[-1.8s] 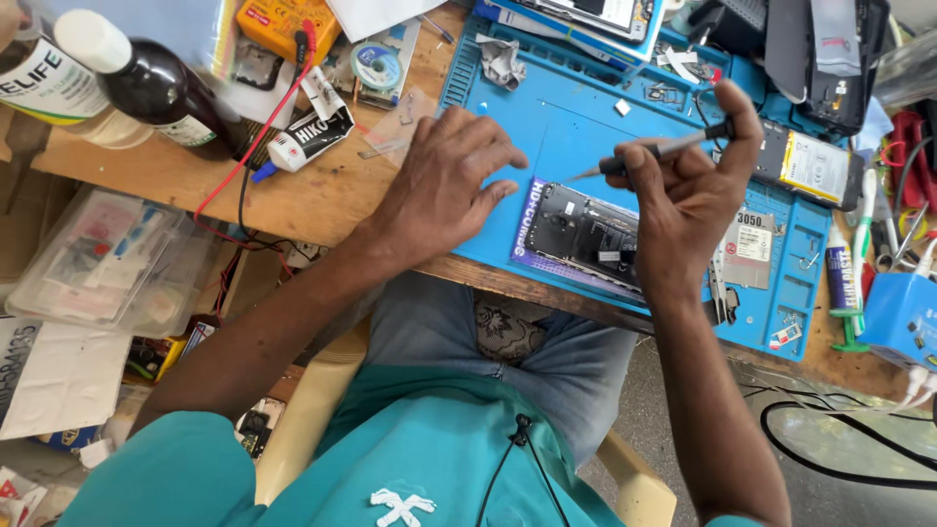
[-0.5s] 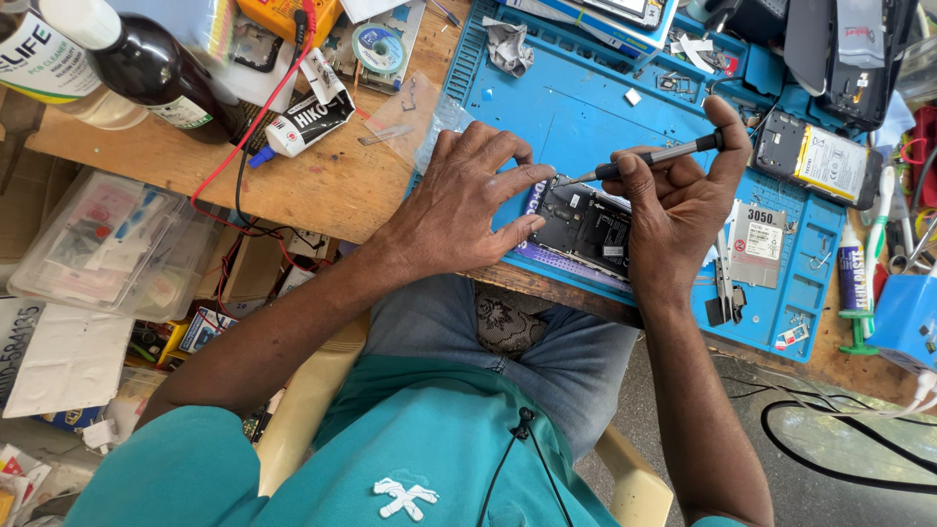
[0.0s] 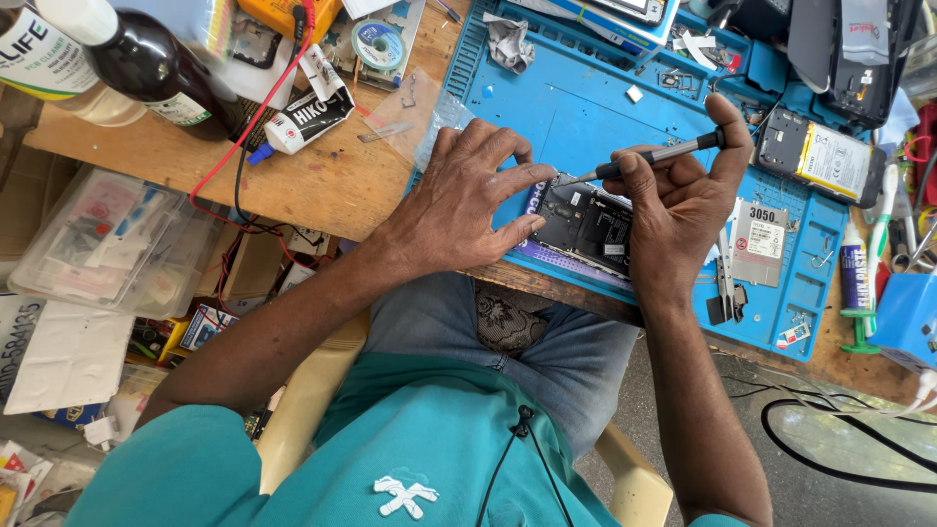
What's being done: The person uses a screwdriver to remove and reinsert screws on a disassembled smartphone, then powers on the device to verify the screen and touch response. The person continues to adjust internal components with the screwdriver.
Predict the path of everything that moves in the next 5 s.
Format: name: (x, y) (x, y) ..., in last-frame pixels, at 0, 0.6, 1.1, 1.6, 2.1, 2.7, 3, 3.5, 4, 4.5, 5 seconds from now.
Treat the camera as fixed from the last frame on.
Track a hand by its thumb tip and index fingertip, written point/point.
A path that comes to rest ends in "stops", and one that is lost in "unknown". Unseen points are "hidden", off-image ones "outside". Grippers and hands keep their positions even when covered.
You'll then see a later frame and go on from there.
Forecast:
black and silver precision screwdriver: (647, 158) (636, 166) (590, 149) (590, 149) (595, 143) (593, 146) (595, 138) (574, 69) (662, 114) (671, 163) (662, 164)
left hand: (537, 230)/(548, 174) (546, 248)/(549, 167) (543, 260)/(542, 195) (537, 341)/(557, 251) (537, 341)/(551, 250) (534, 355)/(543, 259) (535, 353)/(549, 256) (548, 344)/(556, 247) (544, 341)/(560, 246) (536, 255)/(545, 181) (534, 257)/(543, 181)
right hand: (624, 157)/(707, 114) (602, 169)/(679, 120) (567, 161)/(589, 101) (557, 167)/(582, 102) (560, 175)/(586, 91) (558, 171)/(585, 101) (568, 162)/(606, 78) (563, 78)/outside (638, 110)/(732, 53) (643, 155)/(723, 117) (635, 158)/(713, 116)

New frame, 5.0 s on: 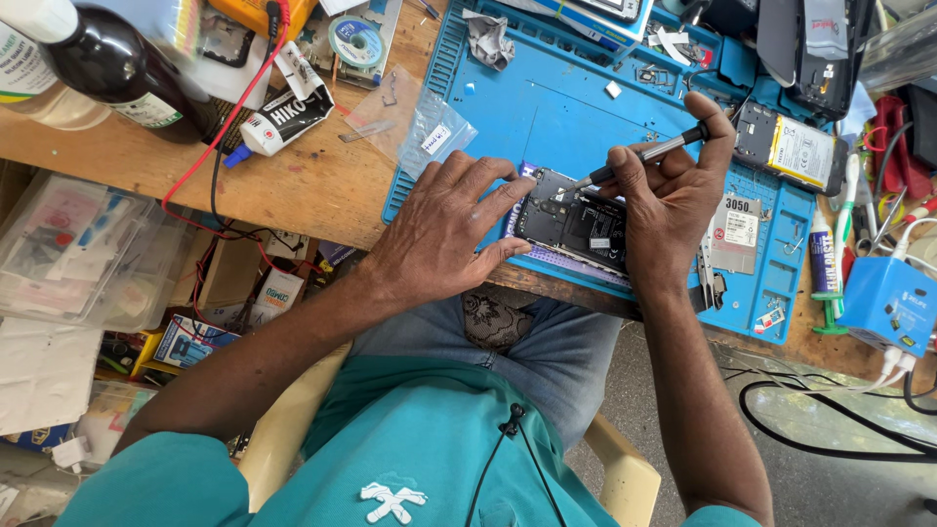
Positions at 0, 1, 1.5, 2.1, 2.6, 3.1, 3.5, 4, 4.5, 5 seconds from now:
black and silver precision screwdriver: (641, 158) (628, 176) (605, 164) (585, 159) (586, 157) (820, 178) (741, 272) (734, 271) (726, 279) (715, 278)
opened phone stacked on flat blue and white boxes: (580, 12) (580, 12) (580, 12) (580, 12) (580, 12) (580, 12) (580, 12) (580, 12) (580, 12) outside
left hand: (521, 254)/(527, 178) (520, 260)/(537, 202) (520, 284)/(541, 230) (509, 259)/(519, 217) (473, 223)/(514, 184) (506, 238)/(538, 189) (522, 244)/(546, 195) (477, 202)/(498, 150) (477, 103)/(476, 72) (515, 34)/outside
right hand: (615, 153)/(689, 110) (591, 175)/(661, 133) (572, 169)/(615, 102) (568, 169)/(596, 103) (560, 177)/(589, 110) (783, 171)/(929, 165) (758, 249)/(850, 240) (752, 269)/(823, 273) (729, 280)/(811, 286) (716, 273)/(797, 276)

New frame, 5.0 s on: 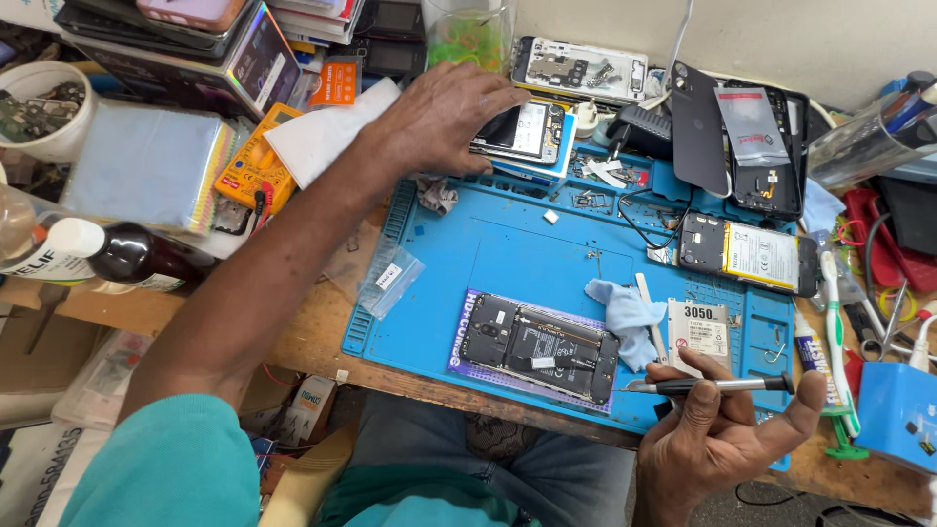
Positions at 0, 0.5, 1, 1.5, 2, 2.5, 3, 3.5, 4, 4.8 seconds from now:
black and silver precision screwdriver: (710, 385) (709, 374) (716, 371) (719, 383) (751, 353) (790, 317) (748, 205) (529, 181) (542, 147) (564, 144)
opened phone stacked on flat blue and white boxes: (512, 132) (506, 127) (395, 102) (359, 115) (334, 108) stops
left hand: (484, 170)/(525, 92) (476, 161)/(519, 88) (373, 149)/(409, 58) (346, 171)/(382, 61) (407, 336)/(405, 288) (398, 352)/(386, 313) (391, 381)/(382, 349) (398, 387)/(387, 352) (404, 399)/(393, 360) (393, 407)/(387, 366)
right hand: (709, 379)/(804, 383) (708, 370)/(797, 371) (708, 361)/(796, 361) (716, 379)/(781, 373) (718, 299)/(763, 293) (756, 297)/(821, 278) (695, 211)/(727, 202) (546, 189)/(530, 166) (537, 160)/(530, 152) (566, 167)/(556, 158)

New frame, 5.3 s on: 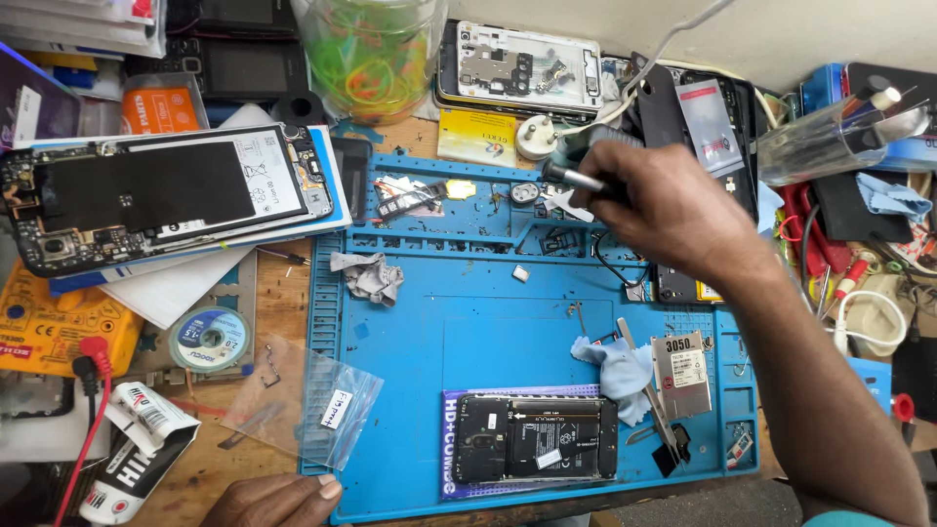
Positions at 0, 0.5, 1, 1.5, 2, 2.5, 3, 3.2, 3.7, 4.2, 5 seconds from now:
black and silver precision screwdriver: (586, 181) (562, 171) (573, 130) (561, 144) (563, 147) (577, 172) (597, 145) (638, 167) (572, 189) (543, 180) (552, 188)
left hand: (324, 511)/(328, 477) (354, 510)/(336, 478) (362, 494)/(345, 466) (359, 501)/(344, 469) (360, 504)/(343, 471) (361, 510)/(346, 473) (364, 511)/(345, 479) (364, 505)/(347, 472) (437, 169)/(469, 116) (379, 271)/(365, 267) (408, 269)/(394, 253)
right hand: (585, 199)/(586, 182) (552, 193)/(553, 181) (545, 162)/(552, 138) (537, 178)/(543, 147) (544, 169)/(553, 147) (556, 191)/(557, 180) (586, 139)/(563, 165) (644, 132)/(600, 185) (544, 190)/(531, 187) (526, 181)/(521, 178) (543, 179)/(532, 183)

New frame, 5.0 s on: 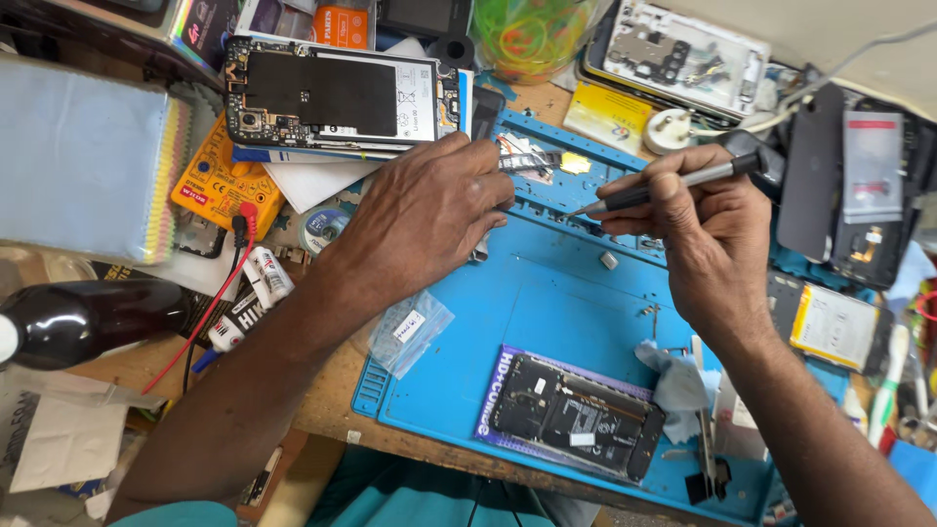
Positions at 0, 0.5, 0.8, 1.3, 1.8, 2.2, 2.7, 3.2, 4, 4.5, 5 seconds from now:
black and silver precision screwdriver: (668, 186) (667, 389) (631, 385) (631, 374) (648, 360) (661, 332) (671, 359) (663, 366) (616, 388) (550, 387) (546, 378)
left hand: (500, 228)/(492, 209) (531, 341)/(537, 303) (534, 330)/(535, 300) (538, 327)/(541, 294) (550, 320)/(554, 300) (552, 344)/(562, 330) (560, 332)/(562, 317) (562, 322)/(565, 306) (526, 335)/(547, 295) (524, 335)/(544, 289) (527, 335)/(551, 294)
right hand: (662, 174)/(648, 176) (644, 378)/(658, 371) (601, 381)/(623, 370) (603, 371)/(620, 360) (632, 359)/(646, 347) (661, 331)/(664, 317) (649, 351)/(665, 341) (628, 354)/(660, 345) (579, 375)/(686, 377) (555, 391)/(562, 355) (540, 381)/(552, 341)

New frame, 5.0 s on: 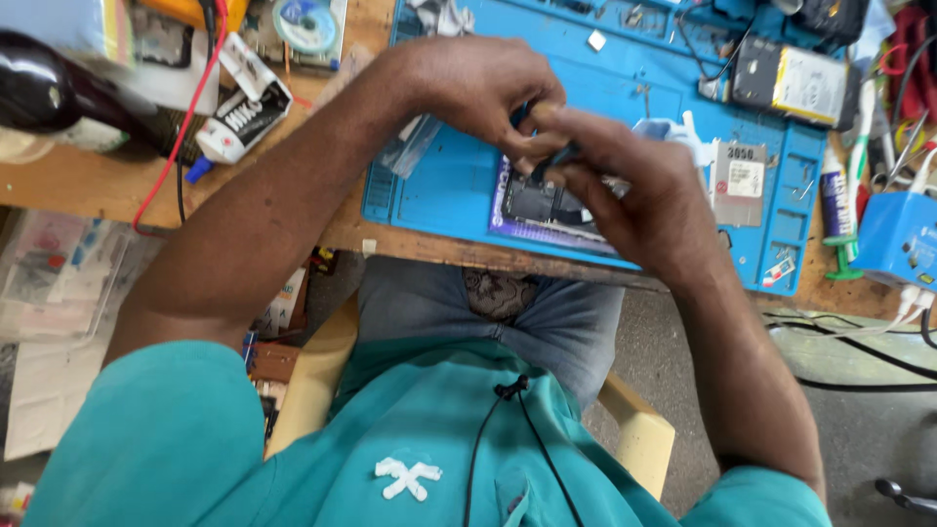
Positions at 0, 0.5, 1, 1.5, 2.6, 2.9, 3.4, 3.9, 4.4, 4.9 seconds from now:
black and silver precision screwdriver: (550, 161) (584, 159) (584, 153) (619, 88) hidden hidden hidden hidden (644, 124) (644, 124)
black smartphone with back cover off: (564, 205) (564, 205) (564, 205) (564, 205) (596, 9) (590, 46) (592, 52) (592, 54) (600, 49) (592, 23)
left hand: (521, 174)/(539, 131) (524, 178)/(538, 138) (529, 141)/(538, 134) (556, 87)/(556, 78) outside (569, 4)/outside (574, 9)/outside (577, 12)/outside (582, 1)/outside outside
right hand: (545, 174)/(553, 109) (545, 171)/(579, 98) (568, 156)/(618, 75) (600, 150)/(612, 116) (607, 37)/outside (618, 46)/(608, 35) (609, 58)/(609, 49) (614, 61)/(612, 50) (630, 67)/(622, 43) (613, 67)/(601, 32)

